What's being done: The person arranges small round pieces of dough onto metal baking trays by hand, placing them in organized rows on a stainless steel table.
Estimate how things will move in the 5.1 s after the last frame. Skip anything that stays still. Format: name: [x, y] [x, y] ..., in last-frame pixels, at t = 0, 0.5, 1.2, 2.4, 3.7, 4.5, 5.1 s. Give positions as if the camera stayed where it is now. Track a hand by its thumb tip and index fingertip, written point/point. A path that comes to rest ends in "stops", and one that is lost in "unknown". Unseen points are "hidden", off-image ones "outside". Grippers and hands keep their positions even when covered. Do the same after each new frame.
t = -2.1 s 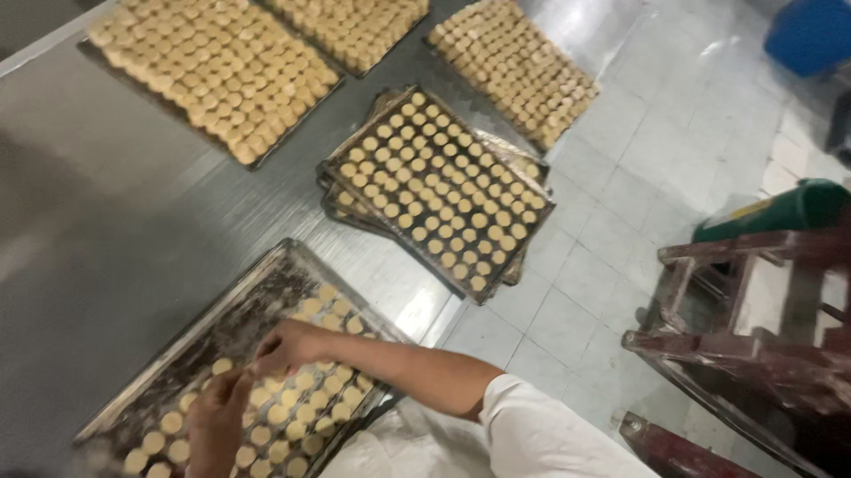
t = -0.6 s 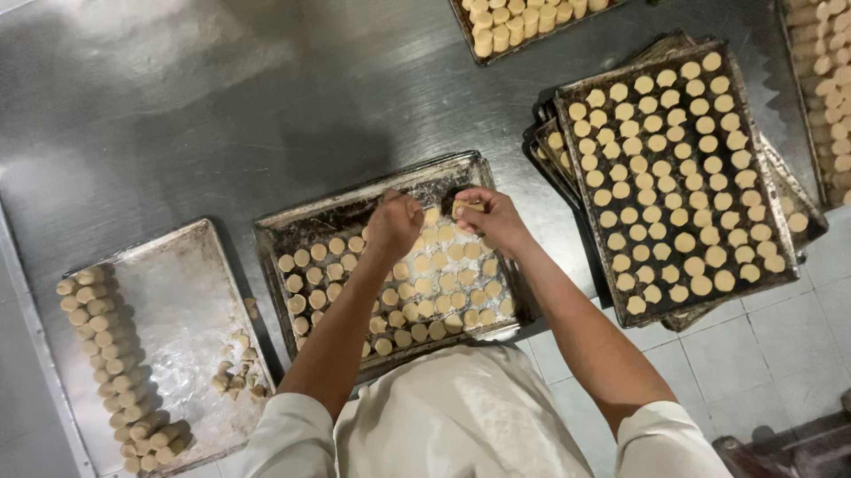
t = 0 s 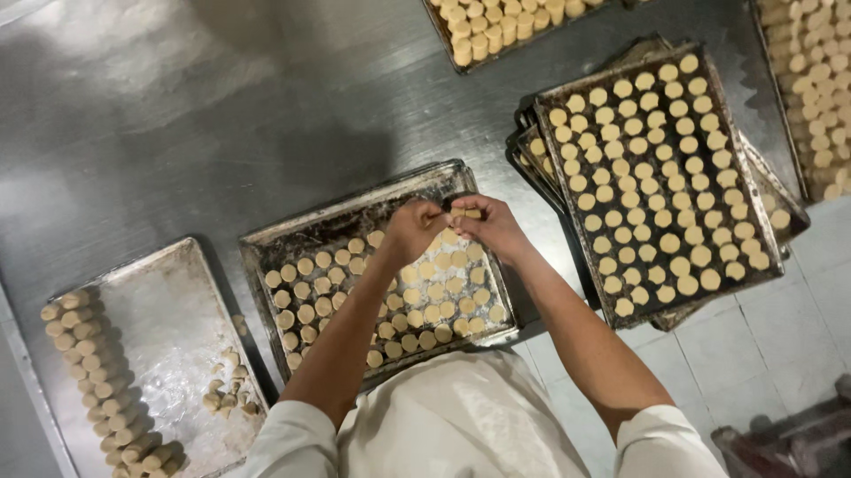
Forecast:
small stack of dough rounds: [463, 215] [481, 211] [473, 200] [488, 203] [405, 222] [387, 228] [376, 235]
left hand: [445, 219]/[437, 220] [467, 209]/[463, 210] [459, 200]/[458, 197] [446, 210]/[443, 204] [387, 225]/[382, 234] [375, 232]/[377, 235] [341, 238]/[336, 240]
right hand: [459, 220]/[455, 207] [480, 210]/[478, 201] [472, 203]/[480, 199] [494, 199]/[496, 201] [410, 228]/[403, 213] [390, 230]/[386, 216] [371, 239]/[366, 224]

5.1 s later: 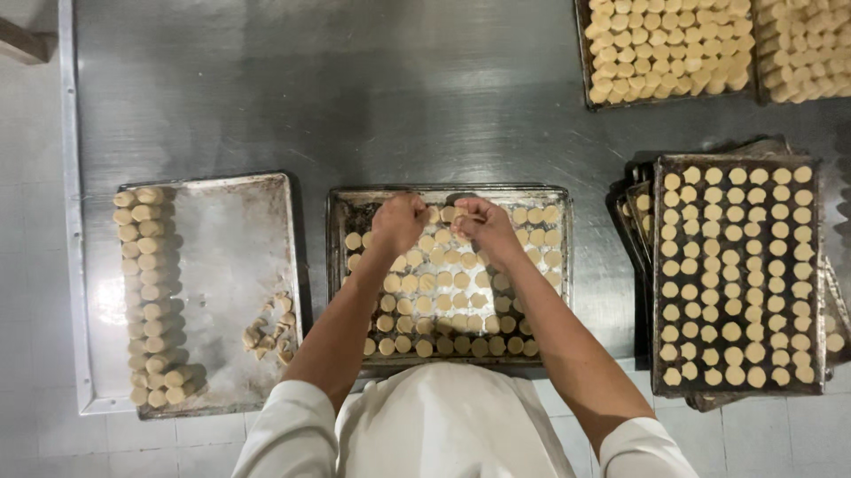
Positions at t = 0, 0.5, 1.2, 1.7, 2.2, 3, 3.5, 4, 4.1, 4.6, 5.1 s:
metal baking tray with rows of dough rounds: [449, 276] [449, 276] [449, 276] [449, 276] [459, 249] [479, 244] [690, 236] [733, 222] stops
small stack of dough rounds: [461, 220] [433, 215] [410, 220] [402, 223] hidden hidden hidden hidden [700, 293] [535, 255] [412, 305]
left hand: [429, 212]/[421, 214] [424, 218]/[421, 216] [398, 219]/[395, 219] [358, 218]/[364, 218] [348, 288]/[345, 276] [367, 241]/[366, 258] [617, 141]/[593, 138] [605, 171]/[591, 169] [567, 190]/[555, 187] [510, 251]/[498, 260] [406, 301]/[404, 304]
right hand: [457, 222]/[455, 207] [433, 220]/[429, 207] [412, 222]/[419, 219] [401, 218]/[404, 210] [593, 276]/[600, 265] [622, 284]/[620, 282] [768, 369]/[761, 372] [739, 342]/[754, 319] [691, 294]/[691, 280] [534, 263]/[541, 258] [418, 305]/[420, 308]

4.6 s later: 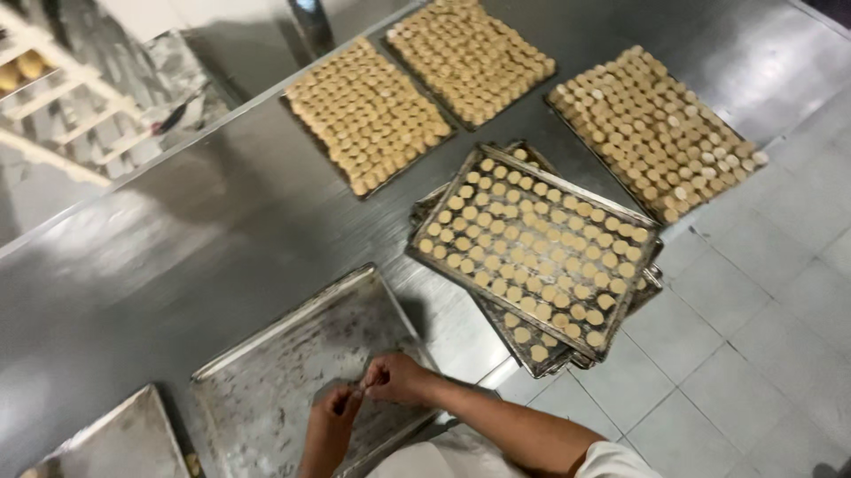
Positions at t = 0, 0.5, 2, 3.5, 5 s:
small stack of dough rounds: [366, 385] outside outside hidden hidden
left hand: [355, 392]/[354, 405] outside outside outside outside
right hand: [367, 393]/[374, 384] outside outside outside outside

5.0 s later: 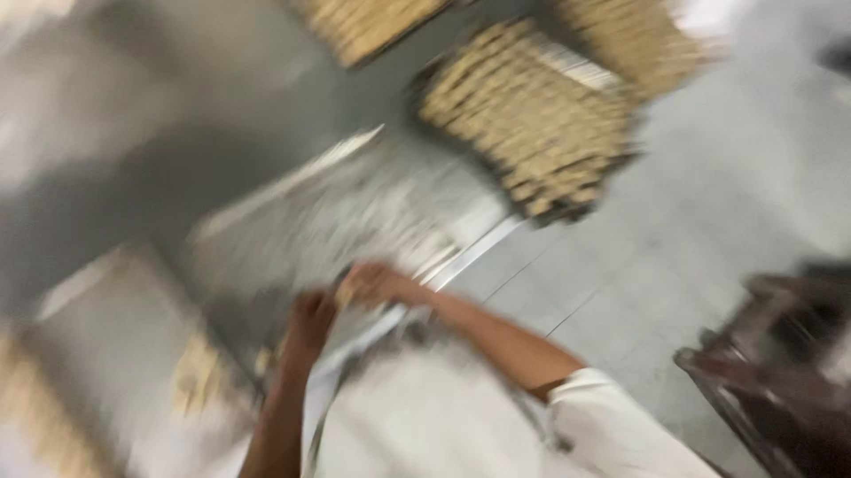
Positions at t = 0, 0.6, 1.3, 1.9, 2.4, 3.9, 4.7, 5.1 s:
small stack of dough rounds: [346, 291] [354, 295] [359, 298] [385, 285] [393, 280] [456, 252] [458, 250] [451, 249]
left hand: [332, 296]/[320, 312] [326, 314]/[320, 316] [353, 301]/[351, 300] [376, 289]/[374, 290] [381, 283]/[379, 287] [443, 255]/[437, 257] [446, 251]/[444, 255] [440, 249]/[436, 251]
right hand: [360, 290]/[343, 282] [359, 302]/[352, 290] [368, 297]/[364, 289] [388, 286]/[384, 279] [398, 280]/[392, 272] [451, 257]/[450, 248] [455, 251]/[456, 255] [448, 250]/[448, 254]

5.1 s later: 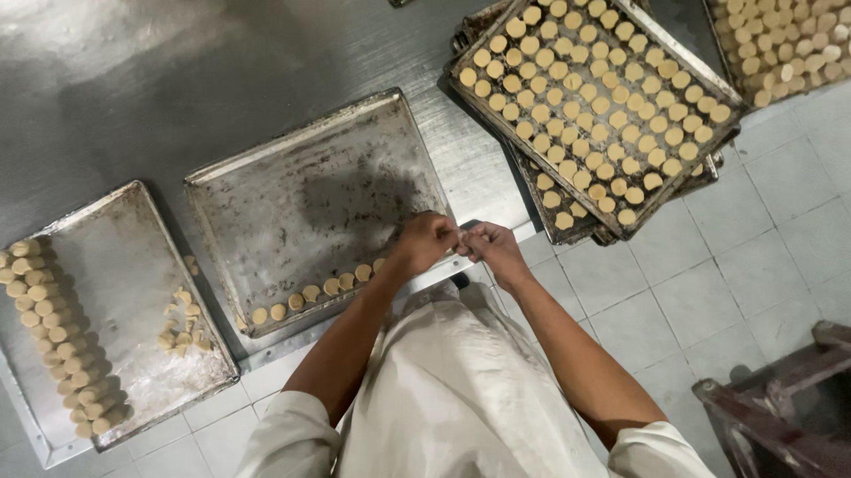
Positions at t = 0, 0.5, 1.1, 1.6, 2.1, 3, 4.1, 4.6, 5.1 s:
small stack of dough rounds: [465, 240] [464, 234] [443, 233] [440, 234] [440, 238] [392, 252] [333, 271] [315, 277] [287, 294]
left hand: [456, 236]/[452, 237] [433, 227]/[428, 229] [435, 237]/[432, 237] [432, 236]/[430, 238] [427, 240]/[425, 241] [383, 250]/[383, 248] [318, 275]/[321, 272] [291, 282]/[291, 285] [270, 302]/[269, 301]
right hand: [466, 237]/[465, 242] [453, 234]/[452, 236] [441, 241]/[438, 226] [438, 239]/[435, 231] [441, 246]/[437, 228] [397, 253]/[390, 245] [342, 272]/[343, 261] [323, 275]/[325, 276] [293, 290]/[295, 292]

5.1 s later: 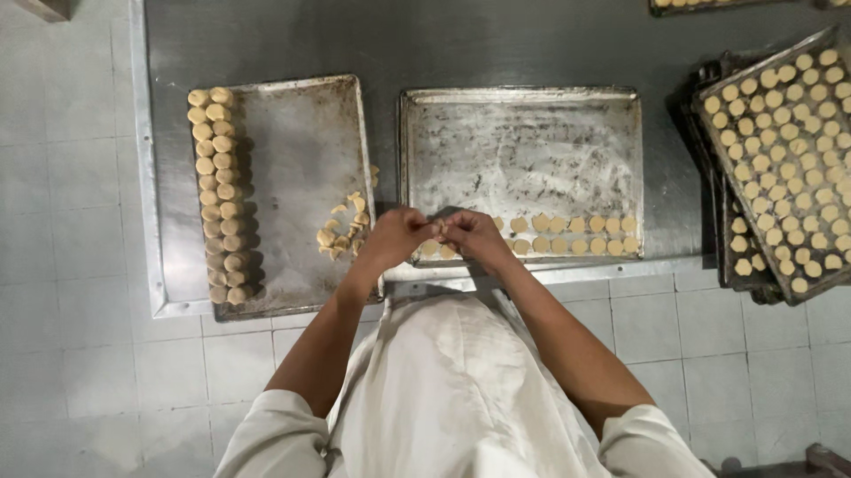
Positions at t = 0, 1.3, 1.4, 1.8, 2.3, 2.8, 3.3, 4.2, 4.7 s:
small stack of dough rounds: [235, 293] [235, 293] [235, 293] [228, 300] [286, 267] [303, 262] [396, 235] [493, 193] [509, 196]
left hand: [427, 232]/[421, 231] [240, 308]/[218, 297] [213, 304]/[183, 293] [219, 316]/[191, 306] [259, 304]/[236, 301] [293, 276]/[270, 259] [378, 243]/[379, 236] [483, 190]/[481, 191] [501, 191]/[497, 190]
right hand: [445, 229]/[445, 232] [268, 289]/[252, 273] [266, 300]/[247, 281] [239, 310]/[224, 284] [283, 281]/[272, 266] [313, 246]/[308, 246] [396, 233]/[392, 221] [491, 199]/[490, 184] [508, 201]/[509, 187]

